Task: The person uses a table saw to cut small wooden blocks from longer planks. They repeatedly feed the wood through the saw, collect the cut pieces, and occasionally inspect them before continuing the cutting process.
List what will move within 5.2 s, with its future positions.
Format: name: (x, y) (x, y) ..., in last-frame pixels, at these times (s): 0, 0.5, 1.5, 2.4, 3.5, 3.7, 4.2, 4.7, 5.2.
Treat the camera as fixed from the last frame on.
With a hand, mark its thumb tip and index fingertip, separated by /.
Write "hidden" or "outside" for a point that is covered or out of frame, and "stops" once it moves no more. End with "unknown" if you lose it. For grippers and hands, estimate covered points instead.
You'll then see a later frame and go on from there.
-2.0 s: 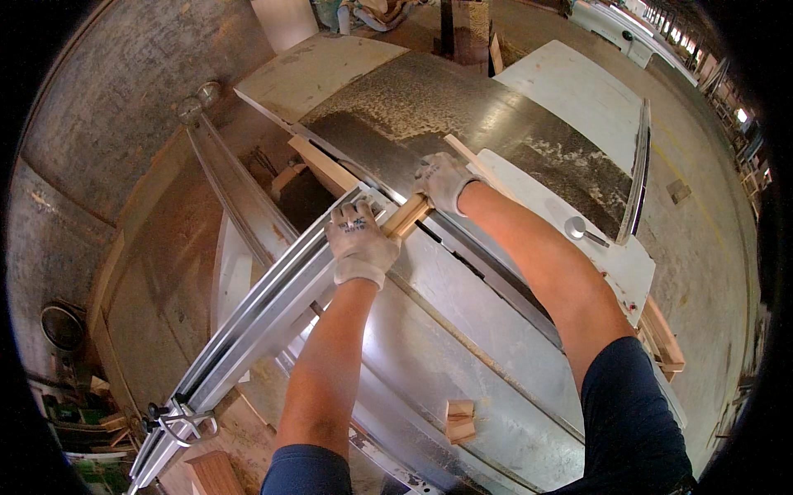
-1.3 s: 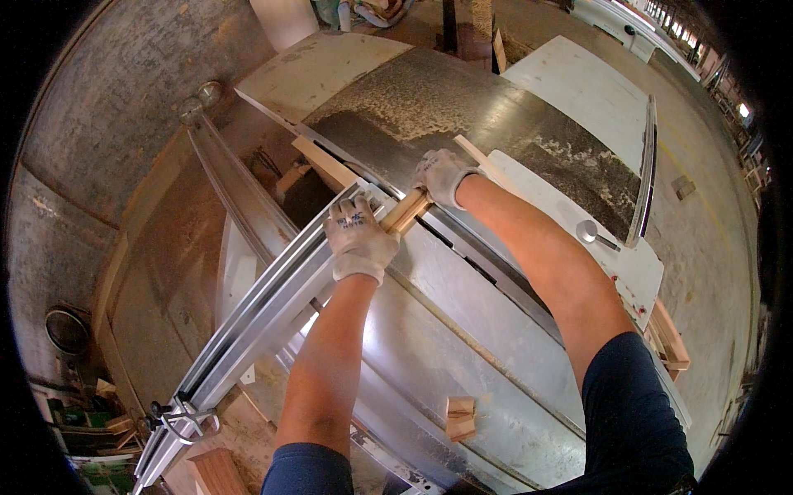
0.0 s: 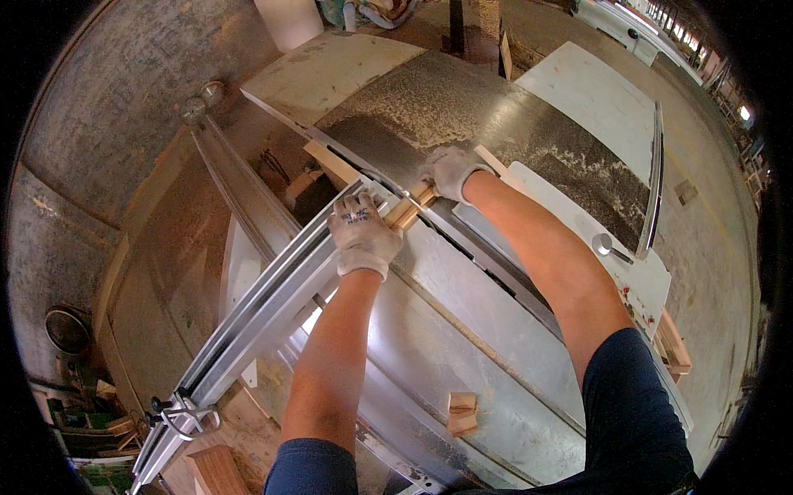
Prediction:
short wooden plank: (399, 215) (382, 237) (410, 251) (355, 487) outside stops
bunch of small wooden blocks: (462, 413) (462, 413) (482, 464) (477, 441) outside outside outside outside outside
small wooden block: (424, 193) (456, 314) (484, 432) hidden hidden hidden hidden hidden hidden
metal sliding saw table with crosscut fence: (441, 321) (437, 344) (477, 402) (429, 411) stops
left hand: (399, 225)/(361, 193) (377, 255)/(348, 209) (410, 272)/(390, 250) (365, 494)/(346, 486) outside outside outside outside outside
right hand: (438, 186)/(427, 182) (474, 326)/(475, 301) (466, 475)/(471, 443) (476, 434)/(477, 409) outside outside outside outside outside

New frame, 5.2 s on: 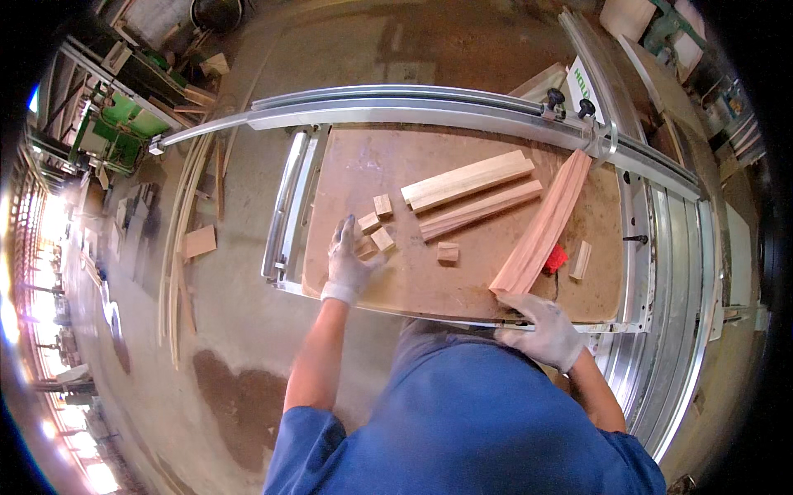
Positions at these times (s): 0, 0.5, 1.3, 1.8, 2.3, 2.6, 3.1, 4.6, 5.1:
narrow tan wooden plank: (481, 210) (481, 210) (481, 210) (481, 210) (481, 210) (481, 210) (467, 170) (675, 273) (673, 278)
wide pale wooden plank: (467, 181) (467, 181) (467, 181) (467, 181) (467, 181) (477, 176) (448, 155) (671, 254) (676, 262)
metal sliding saw table with crosscut fence: (667, 266) (666, 269) (666, 272) (670, 278) (674, 299) (676, 308) (682, 338) (694, 351) (688, 370)
left hand: (384, 255)/(354, 218) (370, 257)/(362, 238) (371, 249)/(371, 247) (387, 248)/(370, 227) (457, 231)/(454, 207) (470, 226)/(454, 168) (428, 189)/(411, 145) (642, 263)/(653, 245) (642, 270)/(648, 259)
right hand: (500, 338)/(503, 299) (525, 338)/(532, 310) (522, 335)/(530, 310) (524, 338)/(533, 317) (518, 342)/(528, 322) (514, 354)/(525, 336) (523, 375)/(534, 355) (625, 370)/(639, 362) (631, 363)/(640, 357)

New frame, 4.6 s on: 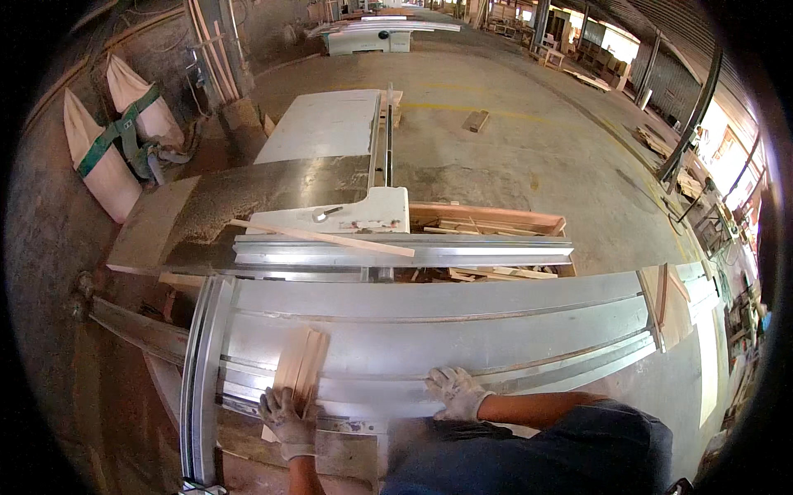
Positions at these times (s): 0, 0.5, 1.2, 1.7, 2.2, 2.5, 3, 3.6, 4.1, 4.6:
narrow tan wooden plank: (310, 374) (310, 376) (253, 325) (255, 303) (251, 298) (252, 297) (250, 299) (252, 297) (253, 300) (256, 292)
metal sliding saw table with crosscut fence: (415, 346) (445, 332) (335, 329) (331, 320) (330, 316) (332, 315) (334, 317) (330, 329) (307, 323) (298, 319)
left hand: (308, 406)/(284, 393) (316, 406)/(302, 398) (253, 348)/(241, 336) (253, 326)/(247, 319) (249, 316)/(245, 310) (247, 315)/(243, 313) (249, 314)/(217, 303) (254, 311)/(220, 301) (250, 316)/(219, 307) (252, 309)/(220, 298)
right hand: (438, 417)/(431, 382) (430, 406)/(425, 380) (406, 379)/(396, 359) (413, 382)/(401, 363) (413, 382)/(402, 364) (413, 382)/(401, 362) (413, 382)/(402, 365) (348, 297)/(336, 279) (262, 267)/(251, 263) (263, 261)/(254, 261)

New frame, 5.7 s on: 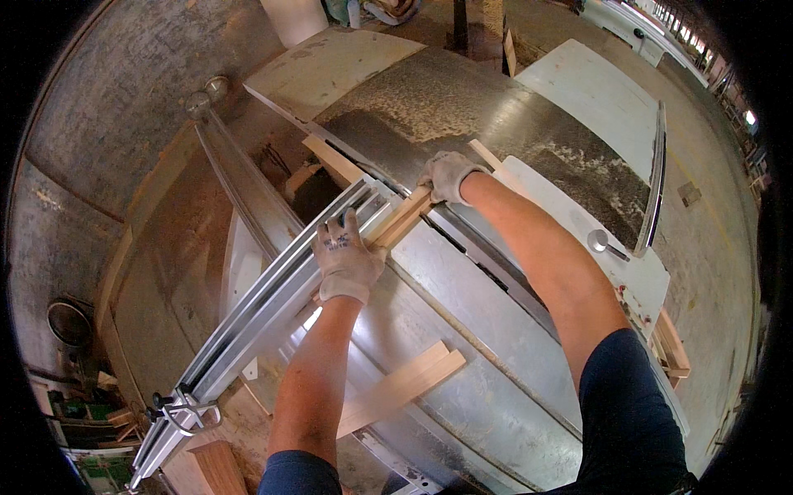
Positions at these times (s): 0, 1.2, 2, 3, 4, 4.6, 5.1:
narrow tan wooden plank: (399, 220) (383, 237) (390, 271) (420, 242) (422, 237) (417, 230) (411, 221)
small wooden block: hidden (460, 392) (452, 414) (453, 417) (461, 414) stops
metal sliding saw table with crosscut fence: (446, 324) (455, 340) (498, 398) (499, 395) (482, 361) (461, 345) (451, 335)
left hand: (383, 253)/(348, 211) (379, 249)/(345, 213) (357, 318)/(343, 302) (405, 264)/(366, 223) (410, 258)/(369, 225) (408, 254)/(365, 218) (399, 245)/(357, 209)
right hand: (438, 198)/(422, 186) (468, 416)/(476, 392) (474, 444)/(488, 432) (473, 448)/(486, 428) (478, 227)/(475, 210) (449, 201)/(438, 195) (442, 201)/(430, 190)

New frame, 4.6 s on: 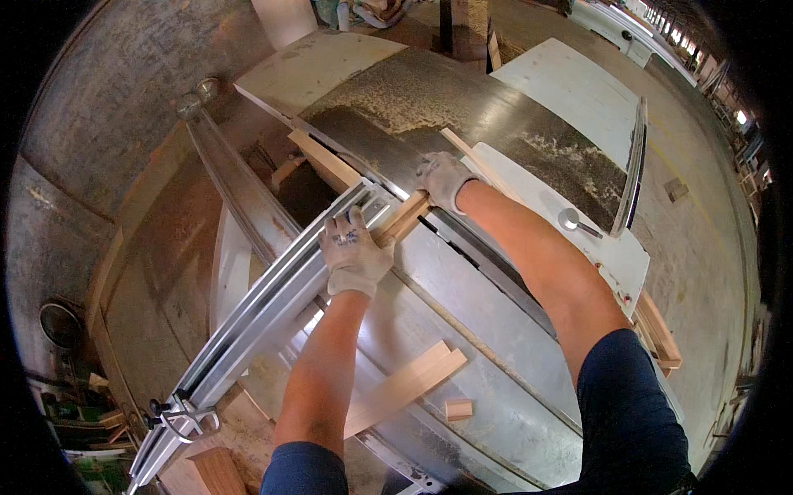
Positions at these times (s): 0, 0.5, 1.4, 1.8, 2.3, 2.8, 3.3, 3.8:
narrow tan wooden plank: (400, 220) (394, 213) (385, 207) (377, 212) (383, 223) (399, 231) (385, 253) (406, 233)
small wooden block: hidden hidden hidden (416, 182) (470, 371) (462, 388) (453, 389) (453, 389)
metal sliding saw table with crosscut fence: (446, 327) (437, 318) (426, 306) (427, 304) (441, 328) (474, 361) (483, 372) (488, 375)
left hand: (392, 242)/(351, 210) (384, 235)/(344, 202) (374, 230)/(337, 200) (376, 224)/(337, 198) (381, 228)/(341, 203) (396, 241)/(355, 208) (365, 292)/(351, 280) (380, 269)/(367, 266)
right hand: (430, 194)/(420, 188) (424, 194)/(412, 184) (416, 190)/(402, 179) (424, 182)/(415, 169) (477, 381)/(480, 352) (475, 412)/(477, 382) (471, 448)/(492, 402) (469, 452)/(491, 407)

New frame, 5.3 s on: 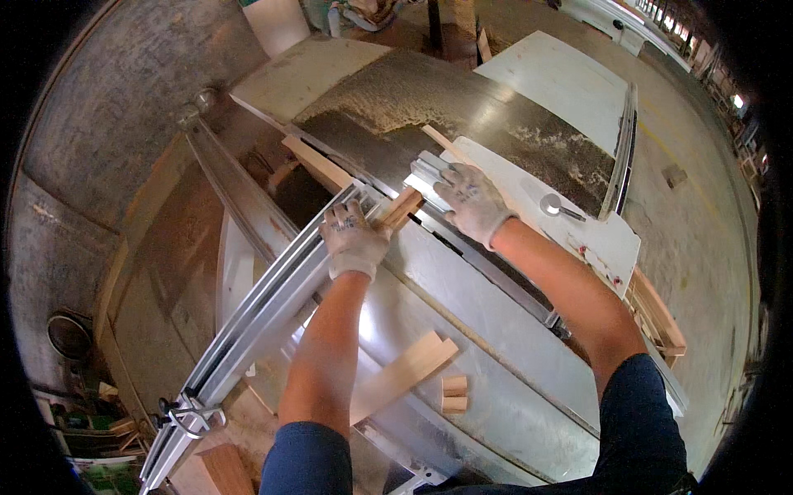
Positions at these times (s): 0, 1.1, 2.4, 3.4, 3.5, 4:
narrow tan wooden plank: (398, 210) (386, 205) (373, 205) (385, 225) (388, 229) (385, 233)
small wooden block: hidden hidden (406, 178) (458, 372) stops
metal sliding saw table with crosscut fence: (449, 324) (428, 307) (420, 299) (458, 346) (467, 351) (479, 361)
left hand: (389, 229)/(348, 203) (380, 222)/(339, 197) (368, 213)/(334, 191) (381, 230)/(350, 200) (378, 242)/(350, 212) (366, 263)/(353, 262)
right hand: (449, 217)/(437, 187) (409, 188)/(402, 182) (414, 179)/(407, 166) (472, 401)/(472, 362) (478, 413)/(486, 373) (486, 441)/(497, 414)

